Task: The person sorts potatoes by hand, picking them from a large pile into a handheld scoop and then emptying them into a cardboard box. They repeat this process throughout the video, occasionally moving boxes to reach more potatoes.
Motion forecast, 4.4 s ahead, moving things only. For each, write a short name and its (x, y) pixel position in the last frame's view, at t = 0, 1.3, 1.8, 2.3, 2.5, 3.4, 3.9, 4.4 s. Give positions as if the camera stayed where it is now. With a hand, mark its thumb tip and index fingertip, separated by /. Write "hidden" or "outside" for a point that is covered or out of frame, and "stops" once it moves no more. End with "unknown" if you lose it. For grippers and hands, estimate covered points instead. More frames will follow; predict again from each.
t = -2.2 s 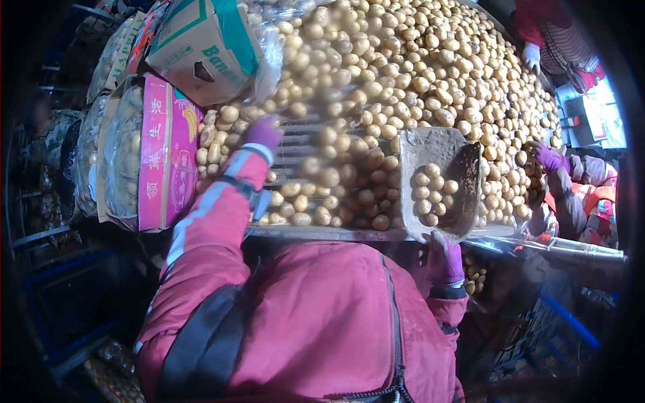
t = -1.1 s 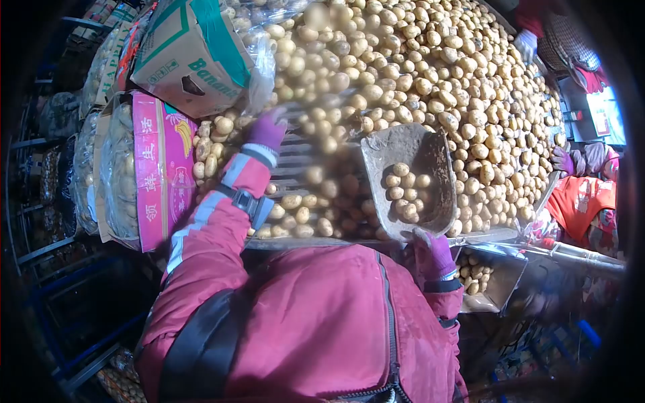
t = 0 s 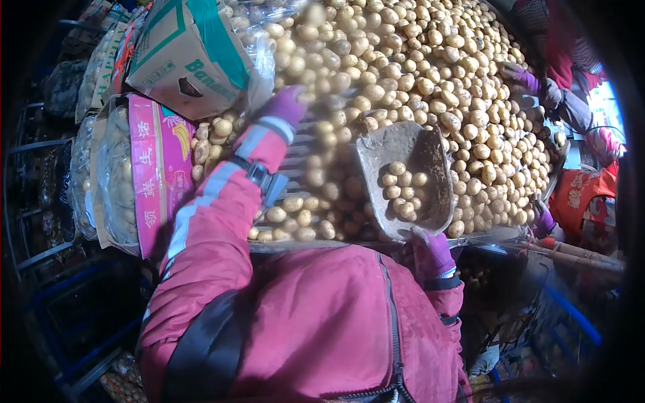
metal scoop: (406, 182) (397, 187) (403, 189) (424, 207) (439, 235) (435, 328) (451, 313) (491, 348)
small yellow potato: hidden hidden (296, 108) (336, 127) (383, 158) hidden hidden hidden
left hand: (307, 103)/(307, 92) (290, 101)/(289, 93) (300, 112)/(298, 100) (338, 109)/(347, 118) (390, 140)/(398, 152) (477, 366)/(486, 365) (493, 300)/(502, 303) (427, 252)/(457, 237)
right hand: (413, 232)/(407, 229) (410, 232)/(398, 234) (408, 242)/(402, 241) (420, 268)/(417, 261) (425, 285)/(424, 278) (431, 334)/(426, 328) (429, 333)/(421, 329) (478, 350)/(477, 346)

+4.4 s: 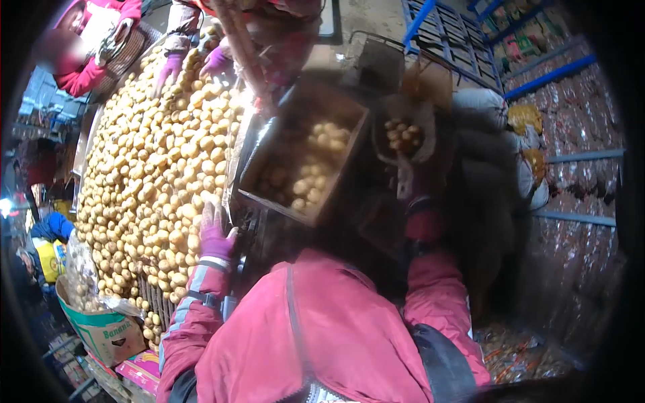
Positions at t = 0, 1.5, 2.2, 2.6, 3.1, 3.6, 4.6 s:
metal scoop: (403, 132) (203, 285) (150, 335) (180, 358) (149, 297) (150, 282) (145, 268)
left hand: (233, 232)/(216, 203) (184, 302)/(192, 290) (195, 383)/(193, 371) (214, 383)/(204, 384) (183, 366)/(174, 370) (159, 342)/(151, 347) (152, 316)/(144, 321)
right hand: (398, 158)/(395, 157) (254, 301)/(255, 288) (196, 355)/(202, 354) (215, 356)/(215, 350) (202, 317)/(203, 312) (202, 306)/(201, 306) (192, 288)/(192, 289)

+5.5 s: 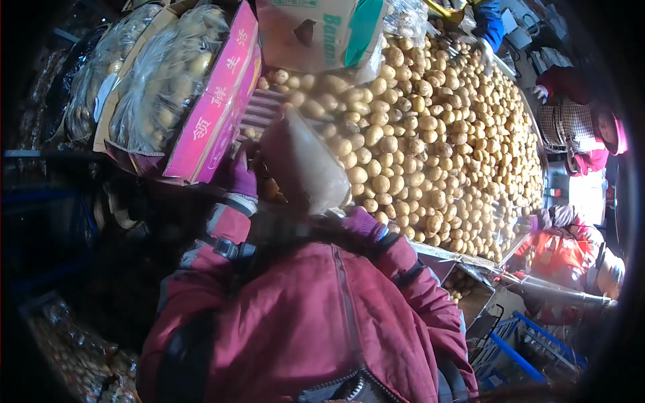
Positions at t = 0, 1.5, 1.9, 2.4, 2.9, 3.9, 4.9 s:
metal scoop: (304, 161) (307, 140) (308, 155) (417, 152) (487, 165) (383, 119) (463, 150)
left hand: (253, 153)/(249, 140) (229, 161)/(224, 145) (281, 155)/(268, 137) (431, 151)/(422, 132) (477, 160)/(469, 146) (373, 120)/(370, 104) (456, 147)/(452, 124)
right hand: (331, 230)/(328, 215) (332, 207)/(330, 208) (324, 216)/(324, 212) (411, 209)/(410, 206) (468, 212)/(469, 211) (378, 178)/(373, 176) (460, 210)/(454, 212)

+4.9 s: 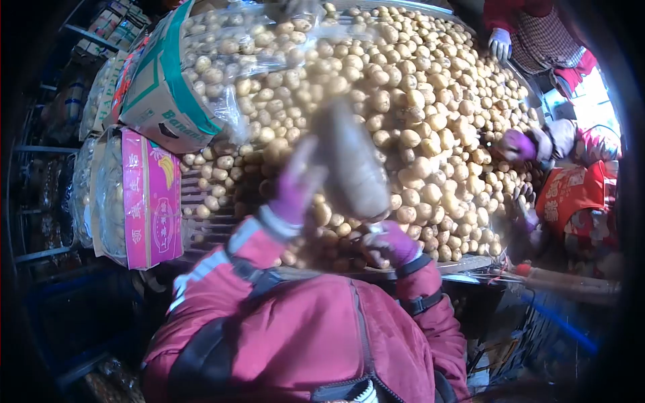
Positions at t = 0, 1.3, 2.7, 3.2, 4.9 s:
metal scoop: (350, 159) (442, 197) (382, 251) (372, 240) (364, 229)
small yellow potato: hidden hidden hidden (377, 241) (354, 244)
left hand: (317, 169)/(309, 142) (351, 209)/(347, 187) (331, 134)/(328, 127) (304, 131)/(302, 113) (320, 172)/(329, 161)
right hand: (363, 236)/(360, 239) (429, 250)/(423, 248) (384, 301)/(381, 301) (377, 294)/(375, 289) (370, 284)/(364, 276)

